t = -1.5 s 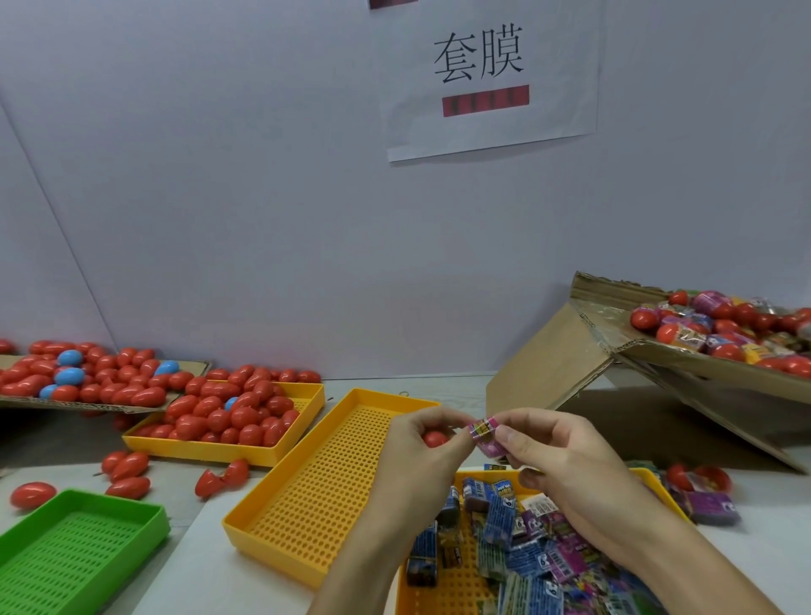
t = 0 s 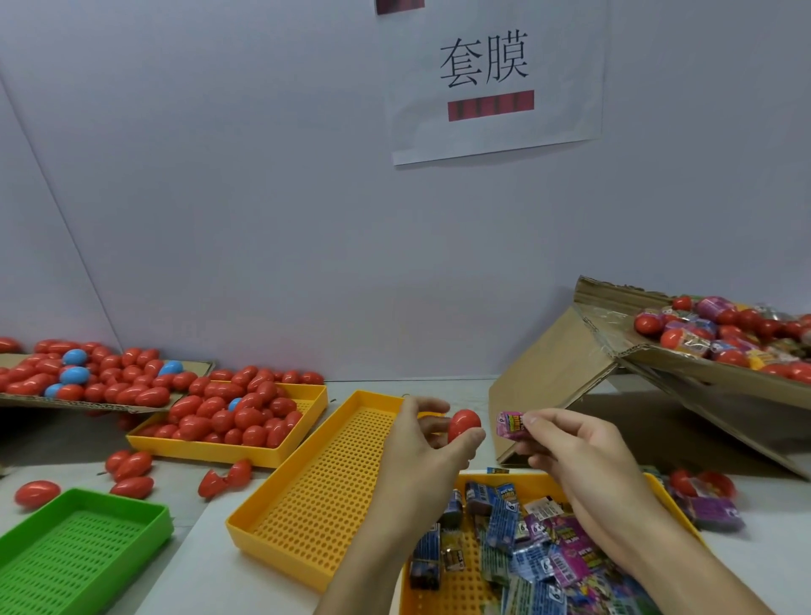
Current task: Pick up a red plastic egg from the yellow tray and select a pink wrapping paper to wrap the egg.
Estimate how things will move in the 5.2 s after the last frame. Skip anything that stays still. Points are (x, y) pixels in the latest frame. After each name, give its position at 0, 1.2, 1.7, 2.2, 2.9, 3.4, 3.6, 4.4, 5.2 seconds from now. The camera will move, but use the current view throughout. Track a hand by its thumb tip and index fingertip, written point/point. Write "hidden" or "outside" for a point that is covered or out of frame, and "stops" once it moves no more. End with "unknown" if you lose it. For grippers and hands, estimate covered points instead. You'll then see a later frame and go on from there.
red plastic egg: (464, 425) (450, 423) (458, 415) (477, 422) (487, 431) (487, 433) (492, 437) (493, 436) (486, 423)
pink wrapper sleeve: (512, 425) (510, 415) (511, 414) (512, 409) (501, 420) (501, 420) (500, 426) (502, 425) (496, 412)
left hand: (481, 425)/(457, 402) (449, 402)/(452, 398) (455, 400)/(465, 401) (479, 420)/(477, 417) (484, 421)/(489, 425) (483, 423)/(487, 427) (487, 426)/(491, 429) (492, 430)/(495, 424) (495, 414)/(495, 407)
right hand: (522, 415)/(505, 420) (523, 409)/(509, 412) (525, 406)/(512, 400) (527, 407)/(512, 412) (508, 429)/(501, 411) (509, 426)/(503, 409) (515, 421)/(500, 415) (512, 427)/(505, 412) (509, 427)/(500, 405)

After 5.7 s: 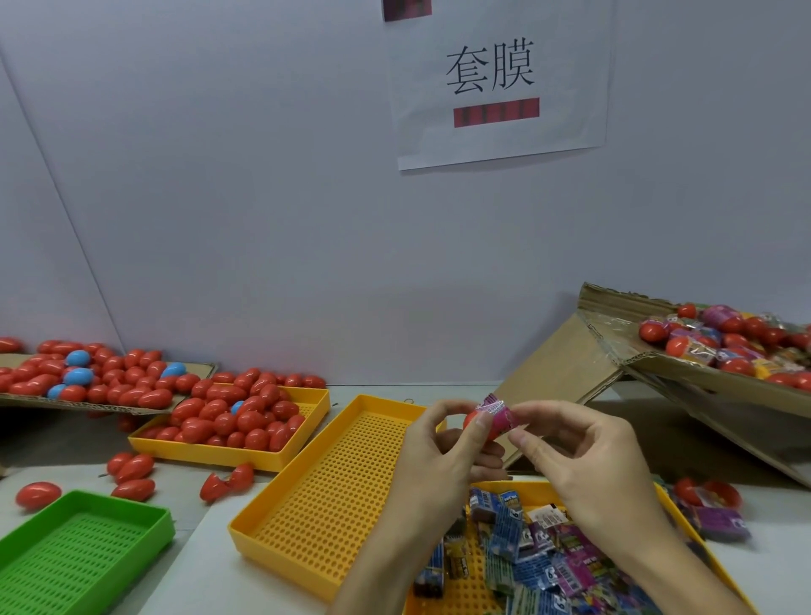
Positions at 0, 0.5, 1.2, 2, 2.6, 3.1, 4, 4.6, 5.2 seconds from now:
red plastic egg: (485, 421) (495, 420) (496, 433) (488, 434) (495, 433) (496, 430) (494, 433) (505, 422) (512, 419)
pink wrapper sleeve: (495, 416) (499, 415) (500, 424) (492, 423) (499, 424) (497, 426) (493, 433) (506, 419) (512, 419)
left hand: (495, 417)/(491, 407) (493, 410)/(498, 414) (493, 406)/(530, 432) (482, 401)/(519, 440) (493, 406)/(526, 443) (488, 402)/(537, 437) (464, 400)/(527, 437) (475, 407)/(527, 425) (521, 415)/(553, 410)
right hand: (510, 434)/(508, 414) (488, 442)/(501, 407) (480, 456)/(491, 409) (471, 466)/(480, 407) (478, 463)/(483, 407) (483, 462)/(490, 402) (481, 467)/(485, 409) (501, 455)/(498, 398) (502, 439)/(510, 392)

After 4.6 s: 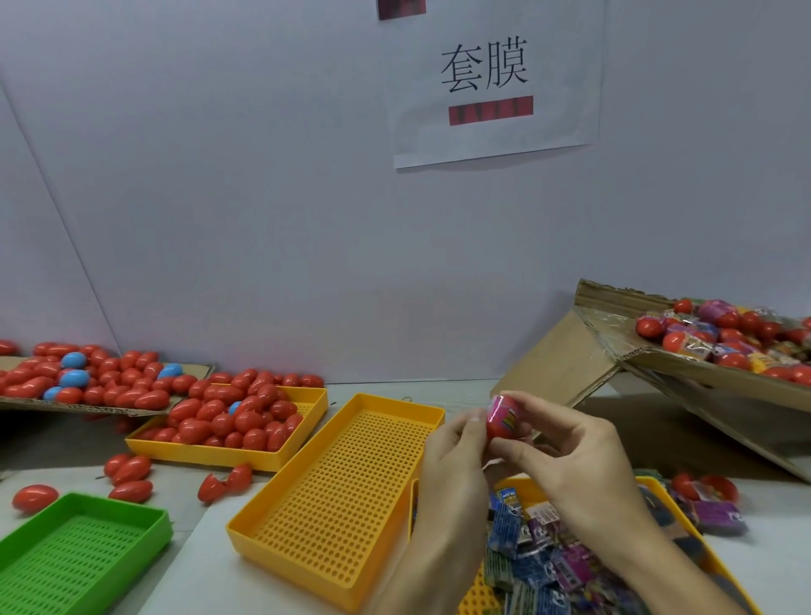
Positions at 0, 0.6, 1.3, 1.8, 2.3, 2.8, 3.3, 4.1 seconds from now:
left hand: (473, 405)/(525, 422) (518, 412)/(550, 407) (524, 412)/(522, 404) (497, 415)/(513, 408) (498, 422)/(510, 427) (499, 425)/(503, 426) (497, 426)/(502, 433) (482, 404)/(524, 429)
right hand: (498, 452)/(495, 395) (500, 437)/(507, 390) (500, 431)/(503, 386) (497, 440)/(506, 381) (499, 440)/(501, 386) (497, 442)/(499, 385) (496, 439)/(501, 392) (483, 451)/(487, 397)

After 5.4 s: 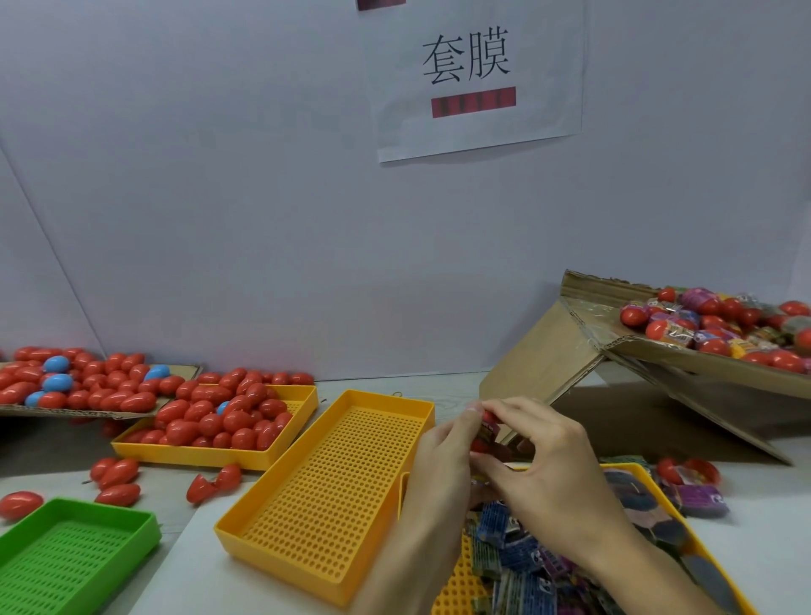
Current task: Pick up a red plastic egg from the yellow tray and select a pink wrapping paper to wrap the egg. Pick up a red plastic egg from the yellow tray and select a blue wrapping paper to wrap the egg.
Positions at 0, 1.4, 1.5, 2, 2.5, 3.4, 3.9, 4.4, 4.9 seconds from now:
red plastic egg: hidden hidden hidden hidden hidden (430, 421) (443, 448) (426, 436) (453, 445)
blue wrapper sleeve: (493, 522) (493, 522) (493, 522) (493, 522) (493, 522) (491, 509) (496, 447) (465, 420) (483, 437)
left hand: (484, 400)/(522, 430) (443, 344)/(445, 336) (378, 369)/(383, 363) (274, 391)/(280, 385) (284, 382)/(294, 371) (452, 417)/(440, 399) (493, 432)/(497, 446) (474, 417)/(466, 425) (486, 439)/(490, 431)
right hand: (465, 451)/(464, 406) (480, 449)/(473, 437) (479, 457)/(468, 447) (487, 457)/(466, 450) (503, 445)/(485, 455) (480, 486)/(489, 491) (486, 436)/(483, 411) (494, 409)/(483, 441) (491, 426)/(486, 402)

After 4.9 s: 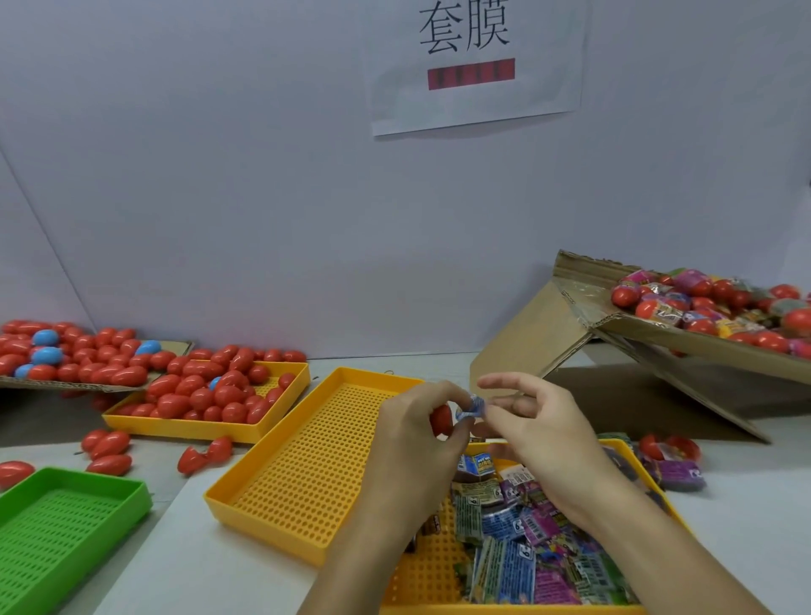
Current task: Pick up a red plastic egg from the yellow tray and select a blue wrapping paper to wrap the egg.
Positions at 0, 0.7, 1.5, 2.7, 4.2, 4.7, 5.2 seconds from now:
blue wrapper sleeve: (470, 411) (475, 400) (463, 403) (476, 401) (467, 392) (473, 404) (468, 416)
right hand: (478, 401)/(474, 378) (483, 401)/(484, 370) (462, 402)/(460, 400) (473, 404)/(477, 388) (465, 393)/(457, 395) (481, 395)/(476, 395) (464, 407)/(461, 417)

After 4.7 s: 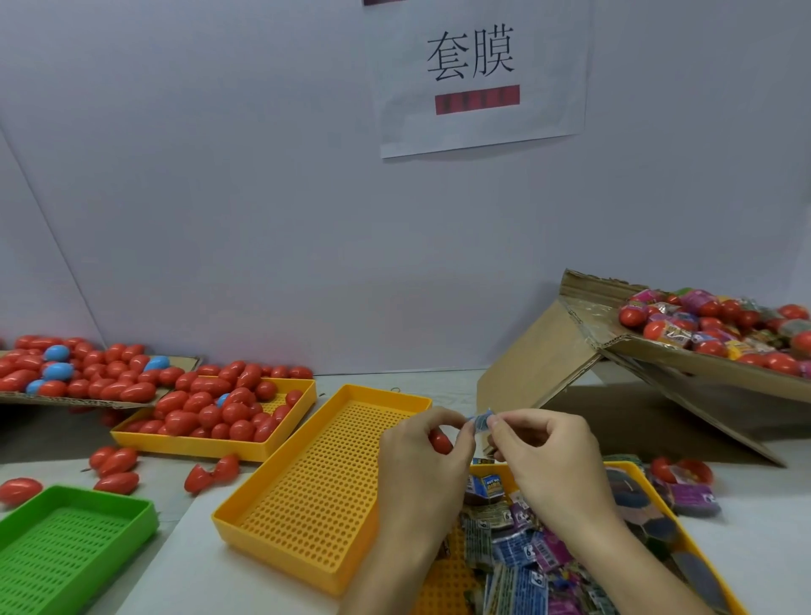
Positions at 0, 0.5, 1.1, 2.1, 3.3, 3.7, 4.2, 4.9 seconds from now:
red plastic egg: (440, 440) (444, 454) (446, 449) (437, 443) (440, 443) (433, 439) (447, 432) (465, 424)
blue wrapper sleeve: (482, 425) (477, 437) (478, 437) (464, 423) (475, 420) (470, 422) (502, 415) (496, 406)
left hand: (477, 419)/(482, 432) (479, 434)/(474, 422) (491, 438)/(471, 434) (482, 423)/(468, 432) (486, 420)/(481, 431) (475, 408)/(478, 434) (445, 422)/(459, 414) (458, 408)/(469, 409)
right hand: (490, 415)/(485, 416) (473, 428)/(470, 439) (487, 426)/(487, 435) (481, 408)/(478, 405) (488, 428)/(473, 416) (465, 430)/(455, 437) (502, 408)/(495, 424) (501, 409)/(498, 398)

